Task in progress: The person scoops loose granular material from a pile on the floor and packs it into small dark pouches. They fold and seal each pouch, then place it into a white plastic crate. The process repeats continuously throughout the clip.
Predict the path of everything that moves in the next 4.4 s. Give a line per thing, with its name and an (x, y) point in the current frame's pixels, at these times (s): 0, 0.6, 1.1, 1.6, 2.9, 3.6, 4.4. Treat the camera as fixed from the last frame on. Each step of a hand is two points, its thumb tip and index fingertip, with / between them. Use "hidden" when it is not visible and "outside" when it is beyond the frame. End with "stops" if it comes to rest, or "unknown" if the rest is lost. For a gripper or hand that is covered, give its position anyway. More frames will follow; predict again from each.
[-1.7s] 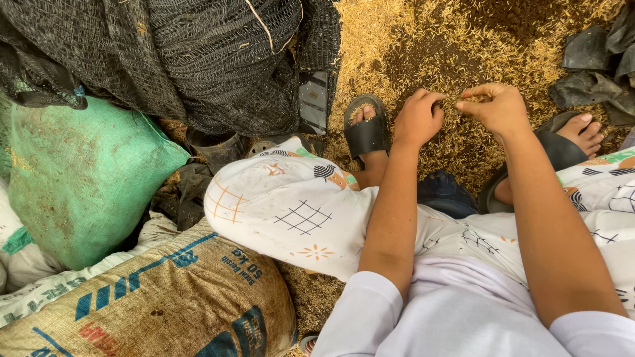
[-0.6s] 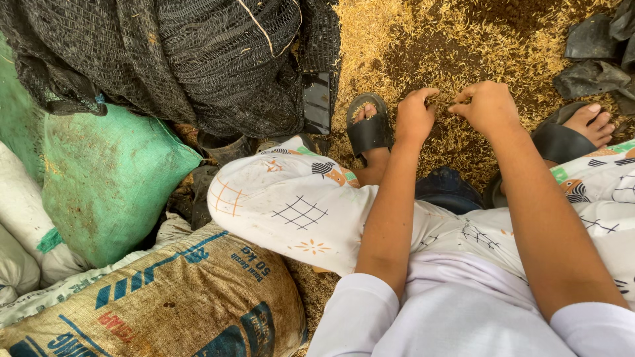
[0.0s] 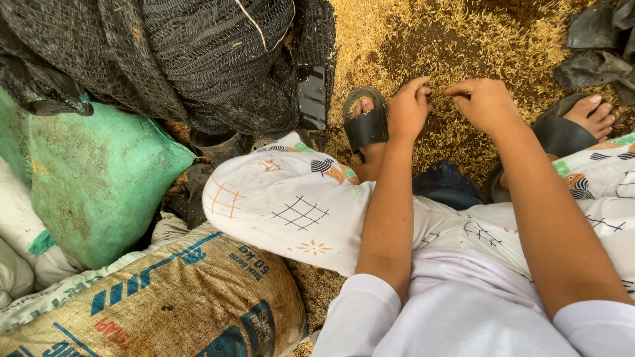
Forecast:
filled dark pouch: (440, 101) (432, 111) (434, 104) (439, 97) (427, 96) (431, 98) (426, 103)
left hand: (424, 92)/(427, 84) (427, 106)/(425, 112) (433, 108)/(430, 112) (428, 90)/(424, 93) (407, 81)/(407, 78) (421, 93)/(416, 92) (415, 97)/(411, 106)
right hand: (458, 100)/(448, 93) (448, 130)/(432, 106) (445, 115)/(443, 109) (450, 110)/(453, 94) (452, 121)/(457, 86) (441, 97)/(440, 85) (442, 110)/(431, 91)

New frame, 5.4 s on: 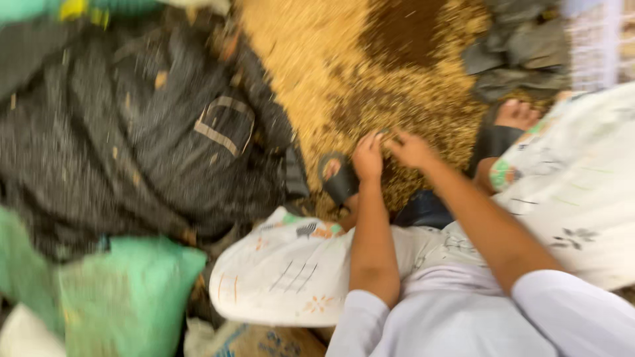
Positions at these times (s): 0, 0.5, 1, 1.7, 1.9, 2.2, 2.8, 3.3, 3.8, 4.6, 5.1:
filled dark pouch: (388, 145) (410, 65) (509, 63) (628, 60) (629, 60) outside stops
filled dark pouch: hidden (620, 182) (620, 182) (620, 182) (620, 182) (620, 182) outside outside stops
filled dark pouch: hidden (614, 220) (614, 220) (614, 220) (614, 220) (614, 220) (614, 220) (614, 220) (626, 222) (629, 42) outside
left hand: (380, 134)/(377, 128) (367, 91)/(370, 76) (346, 103)/(347, 88) (345, 116)/(337, 108) (347, 115)/(341, 106) (354, 115)/(353, 108) (354, 119)/(357, 116) (357, 123)/(359, 118) (383, 139)/(383, 137) (364, 149)/(368, 147) (373, 146)/(377, 146)
right hand: (389, 139)/(398, 124) (412, 51)/(416, 45) unknown

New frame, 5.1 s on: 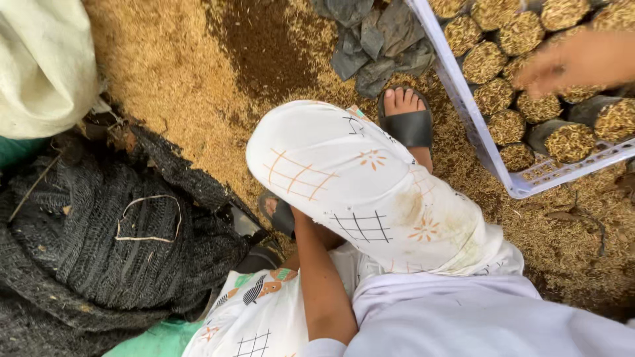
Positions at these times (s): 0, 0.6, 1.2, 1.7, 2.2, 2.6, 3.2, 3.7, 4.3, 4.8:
filled dark pouch: (565, 141) (518, 44) outside outside stops
filled dark pouch: hidden hidden hidden outside (625, 90) outside outside outside outside outside
filled dark pouch: (613, 119) (613, 119) (613, 119) (613, 119) (613, 119) (613, 119) (613, 119) (613, 119) (591, 89) outside
left hand: (298, 179)/(304, 174) (289, 180)/(298, 177) (284, 198)/(289, 196) (286, 192)/(289, 189) (281, 186)/(288, 183) (277, 185)/(288, 181) (292, 187)/(297, 187) (300, 178)/(304, 176) (290, 171)/(299, 170) (293, 181)/(299, 179)
right hand: (532, 95)/(520, 74) (535, 29)/(527, 30) outside (502, 28)/outside (375, 104)/(379, 97) (378, 103)/(382, 93) outside outside (592, 60)/(578, 60) outside

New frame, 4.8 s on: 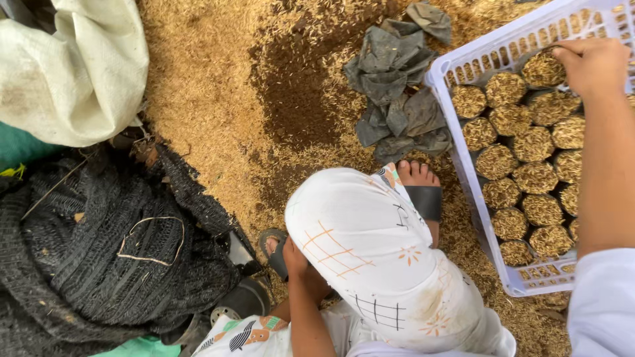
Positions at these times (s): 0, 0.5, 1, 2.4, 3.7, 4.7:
empty dark pouch: hidden hidden (319, 125) (260, 206) (214, 234) (208, 234)
left hand: (296, 232)/(302, 229) (299, 223)/(310, 221) (281, 228)/(288, 216) (254, 216)/(255, 214) (217, 246)/(212, 241) (212, 245)/(206, 240)
right hand: (559, 54)/(558, 46) (546, 48)/(546, 39) (335, 138)/(332, 121) (251, 133)/(248, 127) unknown

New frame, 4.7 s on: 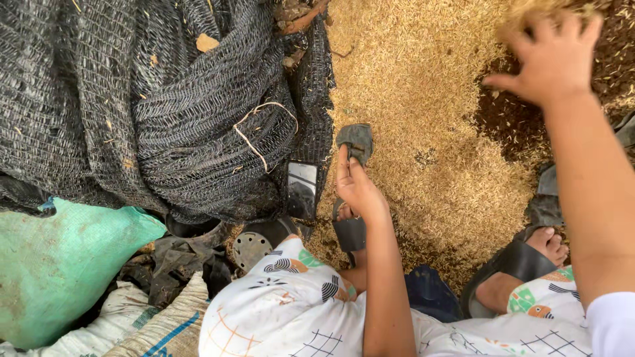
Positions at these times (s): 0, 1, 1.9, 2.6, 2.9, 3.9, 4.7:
empty dark pouch: (355, 143) (316, 130) (364, 136) (379, 135) (376, 143) (368, 135) (360, 138)
left hand: (352, 158)/(342, 145) (323, 179)/(306, 161) (370, 170)/(358, 149) (385, 170)/(372, 149) (381, 174)/(371, 152) (367, 167)/(357, 149) (364, 166)/(355, 150)
right hand: (490, 80)/(512, 29) (484, 165)/(474, 160) (497, 128)/(519, 92) (457, 203)/(456, 194) (462, 196)/(504, 186) (460, 193)/(499, 183) (459, 159)/(476, 134)

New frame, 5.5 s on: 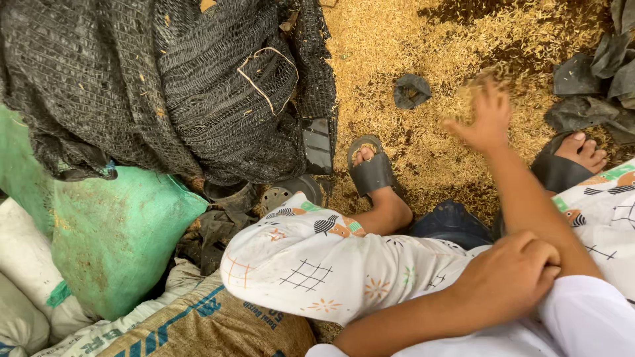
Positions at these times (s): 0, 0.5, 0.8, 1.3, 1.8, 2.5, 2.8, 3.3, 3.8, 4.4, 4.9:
empty dark pouch: (411, 91) (411, 91) (411, 91) (411, 91) (411, 91) (411, 91) (411, 91) (411, 91) (410, 98) (391, 120) (384, 124)
left hand: (561, 277)/(550, 268) (553, 312)/(531, 269) (590, 315)/(565, 267) outside/(623, 326) outside/(608, 238) (512, 157)/(506, 146) (491, 165)/(479, 152) (436, 130)/(429, 135) (399, 106)/(390, 86) (377, 130)/(372, 117) (371, 133)/(362, 125)
right hand: (453, 114)/(481, 85) (448, 100)/(456, 90) (462, 104)/(463, 96) (631, 17)/(610, 13) (551, 22)/outside outside (510, 75)/(510, 76) outside (516, 36)/(510, 27) (433, 131)/(436, 122) (463, 140)/(473, 162)

